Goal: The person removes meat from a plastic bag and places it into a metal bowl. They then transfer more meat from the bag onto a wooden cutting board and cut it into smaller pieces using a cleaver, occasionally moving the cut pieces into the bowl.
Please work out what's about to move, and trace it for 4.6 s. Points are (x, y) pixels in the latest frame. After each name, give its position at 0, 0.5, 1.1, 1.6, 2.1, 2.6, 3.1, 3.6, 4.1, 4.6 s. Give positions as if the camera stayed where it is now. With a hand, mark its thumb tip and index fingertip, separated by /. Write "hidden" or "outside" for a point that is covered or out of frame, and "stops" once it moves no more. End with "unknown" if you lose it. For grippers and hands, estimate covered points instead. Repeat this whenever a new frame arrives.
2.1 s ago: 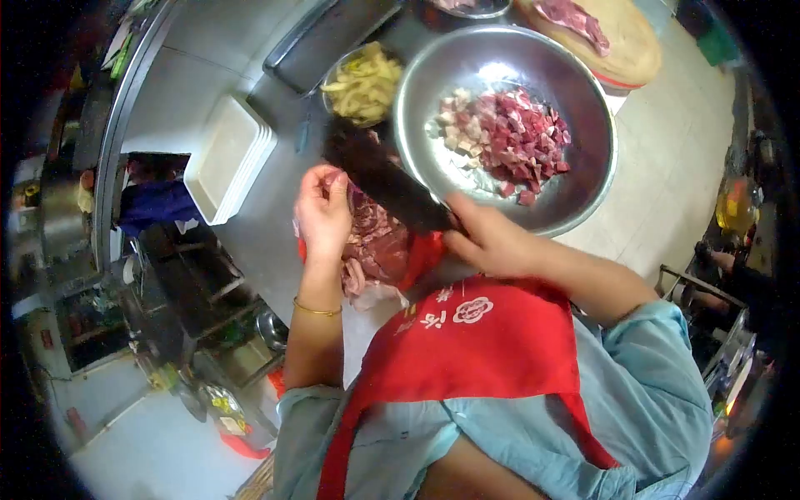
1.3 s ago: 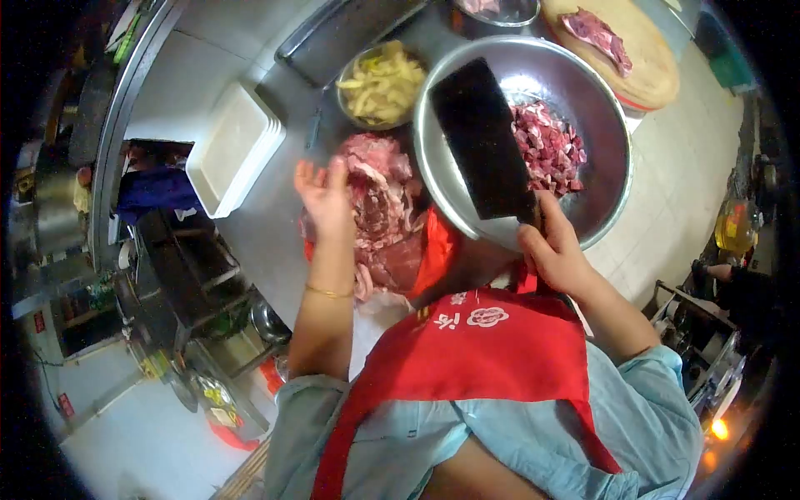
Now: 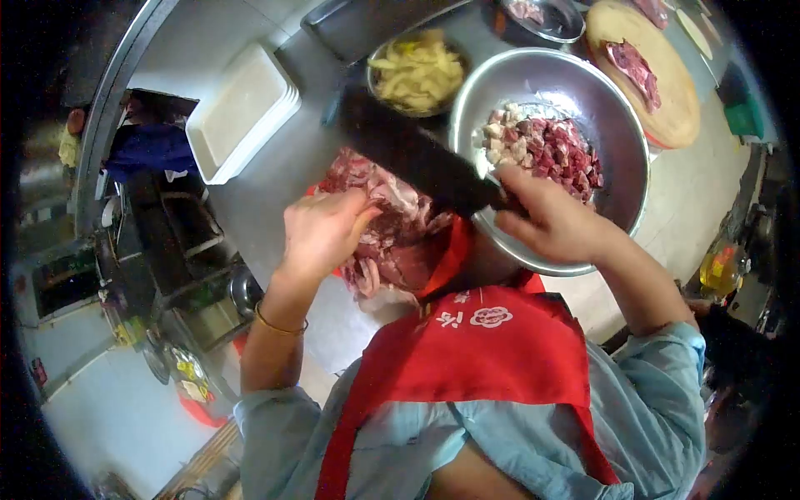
dark cleaver: (419, 152) (431, 189) (430, 130) (447, 167) (404, 206) (371, 171) (416, 226) (453, 262) (374, 267) (349, 263)
large hunk of raw meat: (388, 227) (389, 207) (389, 213) (385, 215) (378, 219) (366, 235) (365, 240) (362, 233) (329, 232) (337, 229)
left hand: (373, 215)/(357, 208) (358, 230)/(348, 225) (373, 182)/(358, 172) (376, 215)/(366, 210) (331, 263)/(340, 261) (337, 323)/(337, 329) (356, 270)/(357, 240) (333, 245)/(323, 229) (293, 271)/(303, 262) (305, 271)/(309, 259)
right hand: (498, 214)/(490, 184) (503, 238)/(498, 211) (484, 203)/(479, 167) (510, 240)/(504, 213) (485, 248)/(472, 227) (429, 217)/(419, 192) (475, 293)/(468, 263) (494, 327)/(490, 300) (412, 309)/(407, 287) (382, 300)/(376, 277)

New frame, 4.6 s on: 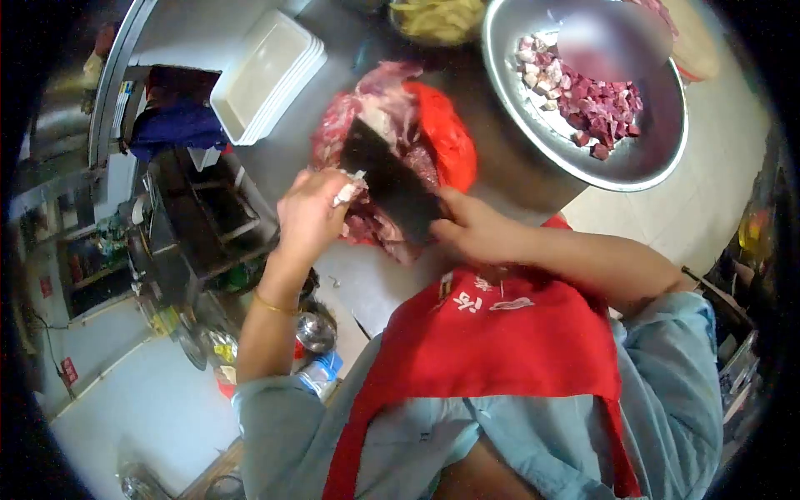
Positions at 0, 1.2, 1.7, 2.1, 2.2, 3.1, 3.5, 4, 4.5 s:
dark cleaver: (391, 184) (654, 70) hidden (680, 11) (677, 5) (686, 20) stops
red plastic bag: (444, 137) (444, 137) (444, 137) (444, 137) (444, 137) (386, 191) (385, 189) (394, 180) (408, 176)
large hunk of raw meat: (375, 156) hidden (380, 133) (380, 133) (380, 133) (384, 169) (390, 168) (392, 170) (356, 164)
long fatty strip of meat: hidden (485, 48) (650, 5) stops
left hand: (341, 198)/(345, 183) outside outside (315, 188)/(319, 183) (333, 263)/(337, 264) (307, 184)/(323, 183) (302, 202)/(305, 203) (309, 140)/(321, 150) (333, 149)/(319, 118)
right hand: (430, 223)/(422, 201) (673, 156)/(670, 120) (736, 104)/(736, 95) (698, 45)/(692, 33) (693, 43)/(688, 25) (471, 189)/(453, 181) (525, 42)/(519, 41) (410, 109)/(420, 108) (413, 80)/(419, 87)

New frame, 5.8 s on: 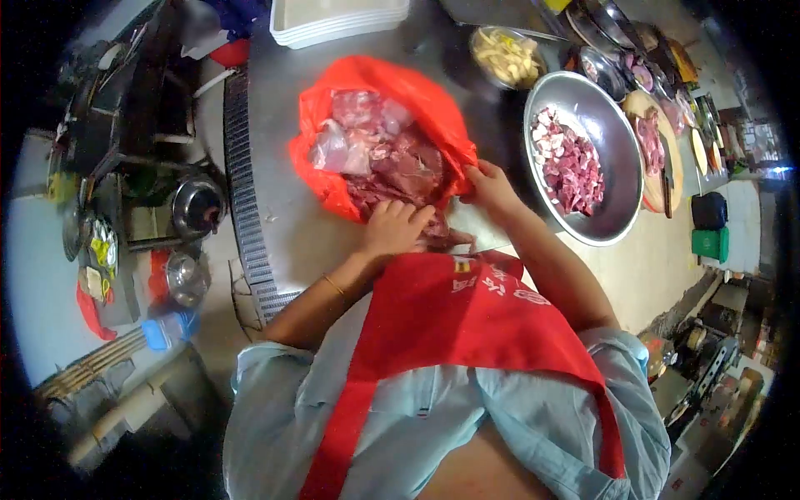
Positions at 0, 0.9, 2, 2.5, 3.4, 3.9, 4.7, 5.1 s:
red plastic bag: (385, 137) (383, 142) (384, 141) (374, 145) (432, 110) (439, 109) (425, 126) (425, 126)
large hunk of raw meat: (381, 152) (382, 150) (368, 151) (348, 164) (431, 111) (438, 118) (414, 135) (416, 138)
left hand: (422, 244)/(430, 211) (397, 128)/(383, 114) (337, 217)/(330, 205) (328, 165)/(311, 151) (410, 173)/(417, 148) (388, 131)/(414, 119) (421, 194)/(400, 168) (430, 201)/(408, 179)
right hand: (464, 164)/(457, 166) (467, 154)/(466, 148) (448, 186)/(451, 173) (416, 204)/(402, 163) (500, 178)/(498, 141) (585, 234)/(589, 213) (659, 190)/(665, 184) (663, 187)/(666, 179)

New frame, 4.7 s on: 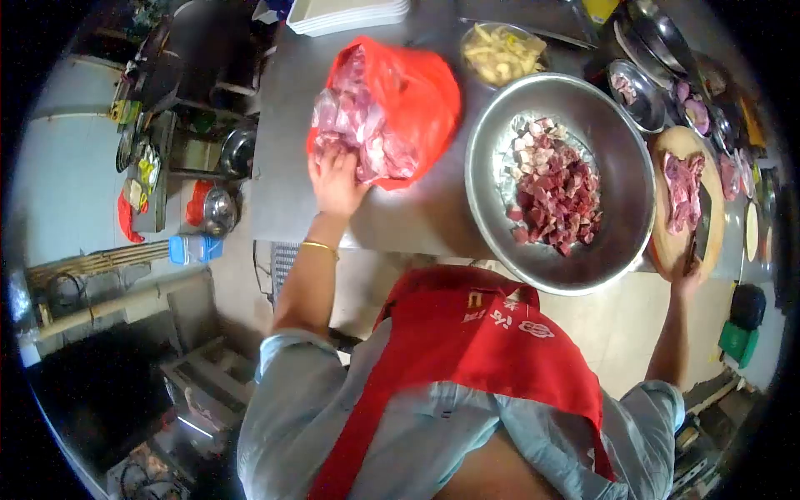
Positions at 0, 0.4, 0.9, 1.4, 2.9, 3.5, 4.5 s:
dark cleaver: (701, 222) (703, 227) (578, 178) (373, 196) (361, 151) (363, 187) (319, 173)
large hunk of raw meat: (360, 125) (359, 128) (355, 125) (359, 114) (353, 121) (344, 140) (344, 140)
small chunk of meat: hidden hidden hidden hidden (351, 169) (317, 166) (283, 110)
left hand: (371, 182)/(353, 154) (374, 190)/(358, 165) (370, 185)/(362, 163) (360, 174)/(356, 159) (352, 174)/(350, 157) (321, 158)/(314, 150) (276, 184)/(284, 183)
right hand: (685, 256)/(694, 252) (691, 254)/(698, 246) (542, 267)/(562, 247) (396, 278)/(410, 256) (393, 214)/(403, 199) (401, 246)/(411, 233) (359, 220)/(367, 196)

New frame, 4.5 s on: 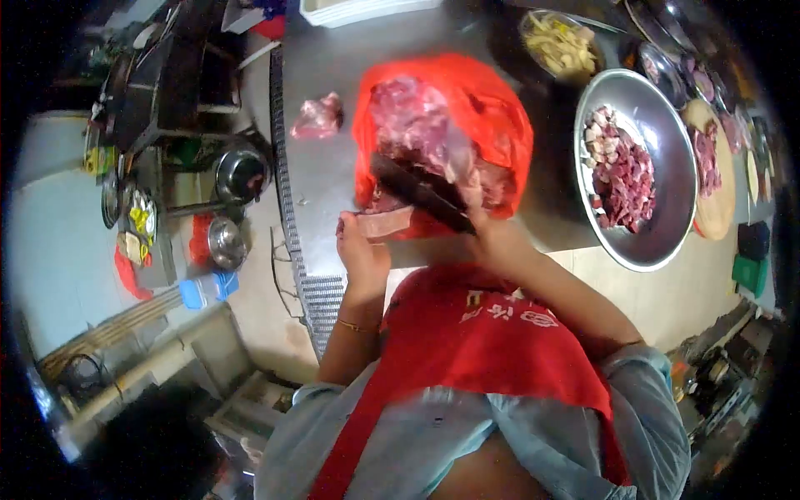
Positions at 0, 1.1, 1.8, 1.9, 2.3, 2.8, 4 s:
dark cleaver: (419, 191) (426, 208) (419, 167) (464, 161) (560, 191) (547, 154) (545, 140)
small chunk of meat: (319, 116) (319, 116) (319, 116) (319, 116) (331, 107) (396, 126) hidden
thick slab of meat with skin: (385, 217) (361, 223) (323, 194) (347, 185) (341, 211) stops
left hand: (345, 210)/(355, 206) (316, 218)/(313, 209) (341, 208)/(316, 188) (347, 194)/(325, 167) (334, 126)/(331, 96) (402, 143)/(403, 107) (358, 241)/(347, 215)
right hand: (468, 237)/(470, 209) (480, 265)/(485, 240) (465, 247)/(471, 219) (495, 249)/(502, 222) (549, 287)/(561, 254) (532, 223)/(544, 195) (529, 211)/(536, 193)

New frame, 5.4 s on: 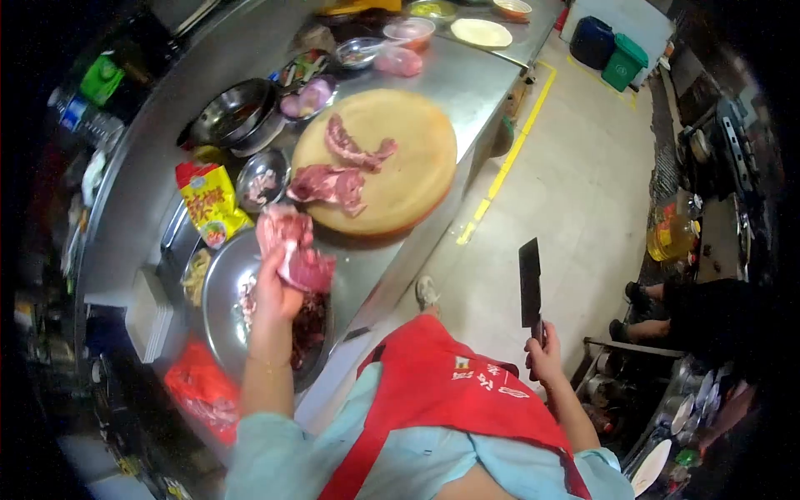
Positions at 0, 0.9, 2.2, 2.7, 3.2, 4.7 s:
dark cleaver: (530, 287) (498, 99) (423, 113) (409, 158) (423, 158) (442, 101)
long fatty strip of meat: (328, 186) (344, 123) (354, 146) stops
curved pink strip of meat: (354, 149) (371, 108) (362, 116) stops
thick slab of meat with skin: (295, 249) (329, 176) stops
thin scrap of meat: hidden (369, 125) (405, 170) (405, 170) (405, 177) hidden
left hand: (279, 246)/(283, 222) (378, 129)/(371, 128) (402, 186)/(395, 181) (414, 178)/(408, 174) (412, 187)/(405, 180) (431, 136)/(419, 137)
right hand: (529, 341)/(537, 321) (534, 129)/(527, 118) (477, 104)/(466, 97) (466, 139)/(457, 133) (480, 133)/(472, 127) (484, 108)/(481, 106)

